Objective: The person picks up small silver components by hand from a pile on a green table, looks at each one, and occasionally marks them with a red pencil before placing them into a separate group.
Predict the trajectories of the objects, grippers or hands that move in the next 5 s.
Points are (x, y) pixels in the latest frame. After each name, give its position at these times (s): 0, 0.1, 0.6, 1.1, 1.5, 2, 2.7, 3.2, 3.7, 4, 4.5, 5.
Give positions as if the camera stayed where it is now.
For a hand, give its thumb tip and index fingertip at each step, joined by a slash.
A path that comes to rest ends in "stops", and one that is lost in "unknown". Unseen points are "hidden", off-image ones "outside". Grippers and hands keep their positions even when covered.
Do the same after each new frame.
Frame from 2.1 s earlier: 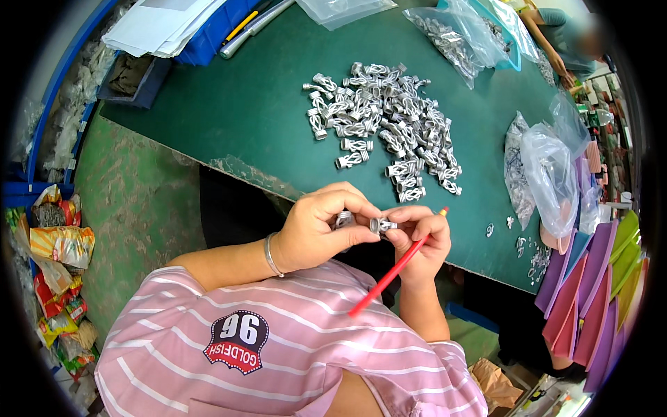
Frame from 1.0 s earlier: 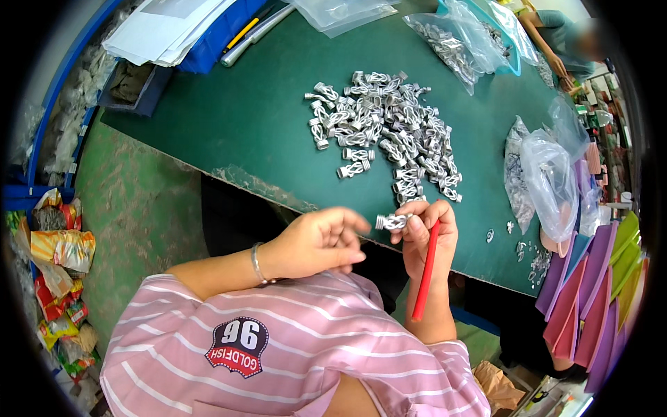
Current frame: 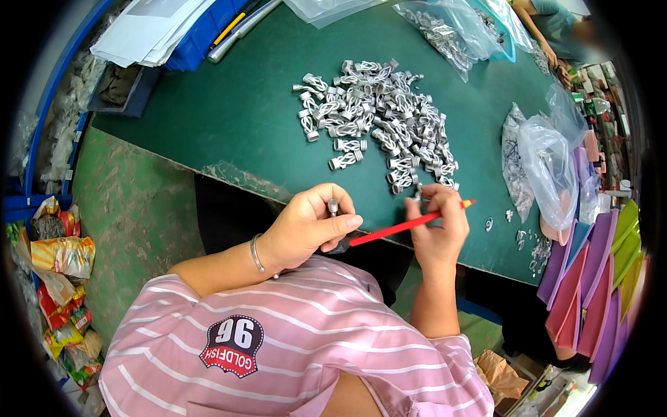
red pencil: (409, 224) (418, 232) (397, 265) (381, 275) (395, 218) (425, 267) (405, 195) (393, 217) (399, 260) (388, 252) (409, 246) (415, 261)
silver metal component: (333, 206) (342, 210) (340, 223) (341, 216) (320, 231) hidden hidden hidden hidden hidden hidden hidden
silver metal component: (418, 192) (420, 193) (375, 226) (373, 230) (314, 246) hidden hidden hidden hidden hidden hidden hidden
silver metal component: (404, 185) (404, 185) (404, 185) (404, 185) (402, 184) (385, 219) (324, 193) (337, 200) (344, 203) (346, 215) (331, 234) hidden
silver metal component: hidden hidden (400, 174) (400, 174) (400, 174) (400, 174) (400, 174) (387, 188) (375, 211) (381, 219) (319, 255) hidden
silver metal component: hidden hidden (402, 162) (402, 162) (402, 162) (402, 162) (403, 163) (389, 175) (388, 189) (388, 189) (388, 189) (387, 214)
left hand: (357, 221)/(352, 214) (361, 229)/(363, 212) (362, 235)/(363, 220) (353, 218)/(368, 213) (330, 234)/(337, 230) (356, 243)/(363, 223) (345, 201)/(339, 194) (364, 214)/(365, 194) (371, 220)/(372, 196) (370, 228)/(375, 213) (339, 235)/(355, 241) (338, 257)/(349, 240)
right hand: (414, 202)/(433, 209) (424, 205)/(442, 215) (390, 228)/(410, 227) (370, 245)/(406, 252) (396, 195)/(420, 202) (407, 220)/(426, 222) (414, 173)/(429, 180) (399, 189)/(416, 197) (391, 218)/(412, 226) (384, 223)/(411, 230) (406, 213)/(428, 224) (402, 217)/(420, 224)

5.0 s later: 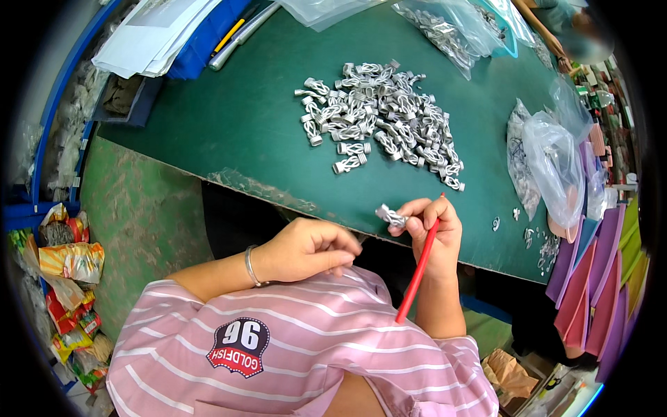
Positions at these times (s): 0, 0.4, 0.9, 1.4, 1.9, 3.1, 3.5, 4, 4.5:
red pencil: (421, 263) (383, 265) (357, 201) (424, 244) (393, 256) (418, 232) (414, 225) (415, 271) (399, 289)
silver metal component: (392, 217) (363, 214) (289, 188) (324, 205) (297, 188) hidden hidden hidden hidden
silver metal component: (350, 164) (350, 164) (350, 164) (360, 198) (316, 196) hidden hidden hidden hidden
silver metal component: hidden hidden hidden hidden hidden hidden (420, 191) (394, 226) (365, 230)
left hand: (345, 260)/(355, 243) (346, 204)/(357, 198) (316, 190)/(310, 178) (352, 214)/(352, 189) (324, 197)/(333, 178) (312, 240)/(310, 231) (331, 264)/(330, 255) (382, 235)/(390, 220) (366, 207)/(386, 211)
right hand: (408, 219)/(426, 225) (375, 233)/(405, 245) (355, 178)/(372, 176) (393, 196)/(409, 197) (366, 211)/(395, 208) (417, 202)/(433, 205) (423, 189)/(435, 192) (404, 229)/(423, 227) (387, 243)/(417, 254)

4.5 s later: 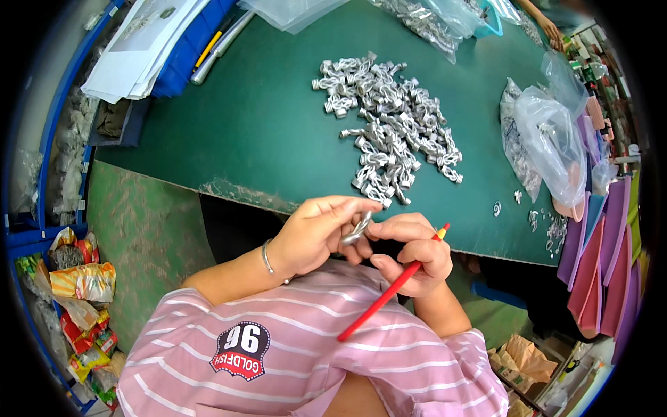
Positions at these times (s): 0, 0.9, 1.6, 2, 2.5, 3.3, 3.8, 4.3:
red pencil: (394, 286) (421, 264) (404, 249) (402, 224) (436, 254) (388, 278) (392, 227) (406, 244)
silver metal component: (356, 228) (344, 218) (334, 221) (322, 195) (319, 242) hidden hidden hidden
silver metal component: (400, 195) (387, 217) (366, 229) (345, 206) (306, 264) hidden hidden hidden
silver metal component: hidden (396, 189) (396, 189) (398, 193) (401, 207) (351, 219) (332, 206) (332, 203)
silver metal component: hidden hidden hidden hidden (380, 187) (380, 187) (384, 192) (396, 199)
left hand: (354, 204)/(376, 207) (368, 233)/(368, 214) (357, 228)/(362, 210) (343, 197)/(353, 187) (332, 246)/(340, 241) (343, 204)/(363, 197) (322, 174)/(360, 178) (357, 210)/(364, 191)
right hand: (379, 240)/(410, 248) (397, 218)/(414, 212) (407, 210)/(426, 215) (408, 204)/(424, 206) (426, 209)/(441, 207) (373, 245)/(400, 247) (402, 207)/(406, 204) (409, 209)/(425, 211)

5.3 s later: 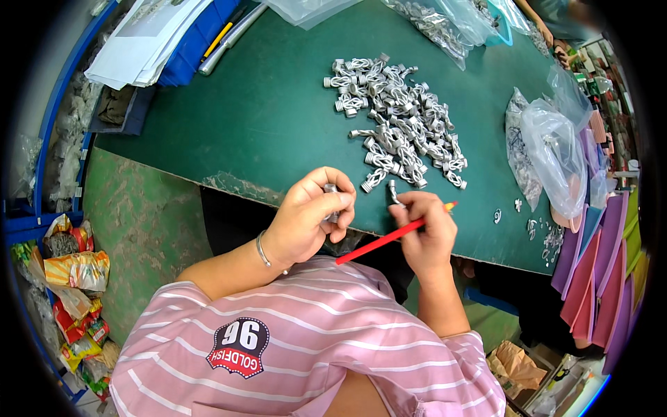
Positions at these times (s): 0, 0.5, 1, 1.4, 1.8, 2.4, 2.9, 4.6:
red pencil: (394, 236) (396, 255) (373, 222) (390, 236) (393, 260) (398, 250) (386, 209) (394, 193)
silver metal component: (330, 191) (343, 219) (303, 199) (319, 203) (335, 221) (317, 229) hidden hidden
silver metal component: (332, 216) (354, 219) (313, 195) (322, 198) (336, 213) (324, 228) hidden hidden
silver metal component: (394, 194) (386, 221) (302, 226) (332, 202) (347, 216) (318, 256) hidden hidden
silver metal component: (374, 179) (374, 179) (374, 179) (383, 186) (370, 221) (338, 248) hidden hidden
silver metal component: hidden hidden (378, 163) (378, 163) (378, 163) (378, 163) (379, 170) (328, 188)
left hand: (348, 195)/(351, 189) (373, 233)/(377, 211) (323, 201)/(329, 191) (347, 211)/(345, 199) (364, 232)/(366, 211) (338, 233)/(350, 228) (321, 229)/(322, 223) (359, 191)/(353, 186)
right hand: (395, 210)/(415, 217) (393, 229)/(424, 234) (372, 195)/(399, 198) (393, 196)/(410, 206) (384, 223)/(409, 224) (397, 208)/(419, 219) (396, 186)/(405, 183) (408, 166)/(422, 167)

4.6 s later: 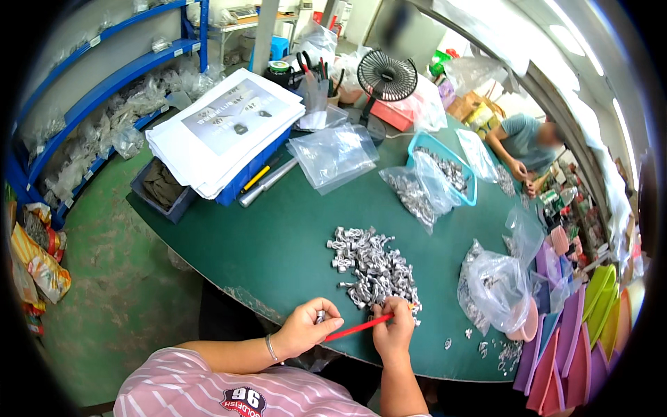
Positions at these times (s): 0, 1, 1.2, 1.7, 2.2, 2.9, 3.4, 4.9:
red pencil: (365, 325) (356, 358) (358, 364) (376, 340) (374, 346) (362, 371) (377, 349) (363, 344)
silver metal component: (320, 316) (325, 325) (327, 323) (305, 351) hidden hidden hidden hidden
silver metal component: (376, 309) (351, 329) (354, 333) (309, 356) hidden hidden hidden hidden
silver metal component: hidden hidden (378, 317) (378, 317) (376, 321) (350, 344) (321, 318) (309, 321)
silver metal component: hidden hidden hidden hidden hidden (375, 321) (375, 321) (315, 321)
left hand: (340, 321)/(336, 317) (344, 339)/(346, 324) (340, 333)/(345, 325) (314, 362)/(319, 365) (310, 372)/(315, 365) (344, 347)/(348, 334) (331, 318)/(333, 318) (331, 331)/(333, 320)
right hand: (377, 307)/(387, 309) (355, 336)/(377, 336) (355, 344)/(385, 348) (379, 328)/(397, 329) (384, 323)/(397, 331) (355, 348)/(374, 351) (380, 327)/(397, 333) (373, 323)/(382, 330)

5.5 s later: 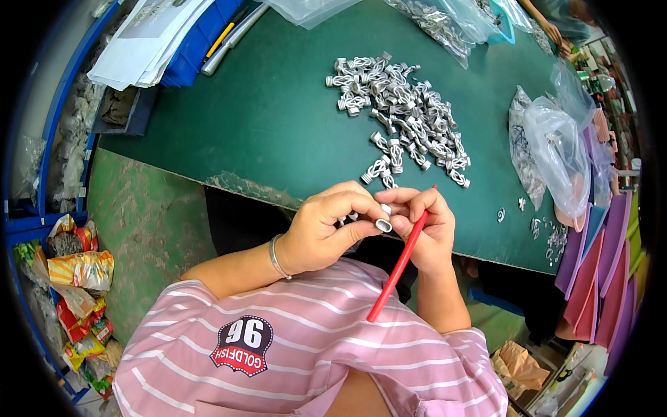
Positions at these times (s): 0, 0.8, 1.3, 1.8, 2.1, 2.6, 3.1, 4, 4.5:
red pencil: (402, 259) (409, 236) (422, 262) (404, 266) (418, 272) (397, 242) (394, 201) (404, 251) (412, 196)
silver metal component: (341, 220) (302, 265) hidden hidden hidden hidden hidden hidden hidden
silver metal component: (352, 216) (311, 262) hidden hidden hidden hidden hidden hidden hidden
silver metal component: (384, 220) (315, 245) hidden hidden hidden hidden hidden hidden hidden
silver metal component: (389, 180) (389, 180) (393, 217) (387, 220) (328, 223) hidden hidden (342, 198) (338, 183)
silver metal component: (375, 170) (375, 170) (375, 170) (375, 170) (375, 170) (382, 190) stops
silver metal component: (396, 155) (396, 155) (396, 155) (396, 155) (396, 155) (396, 155) (399, 159) (395, 201) (330, 215)
left hand: (377, 230)/(382, 216) (324, 241)/(334, 243) (344, 264)/(353, 254) (369, 236)/(377, 214) (346, 185)/(369, 189) outside outside (373, 206)/(377, 189) (348, 187)/(355, 181)
right hand: (393, 216)/(414, 216) (411, 204)/(433, 214) (415, 209)/(433, 219) (397, 228)/(424, 232) (402, 223)/(430, 228) (401, 210)/(409, 214) (403, 175)/(420, 178) (400, 221)/(438, 225) (425, 171)/(440, 177)

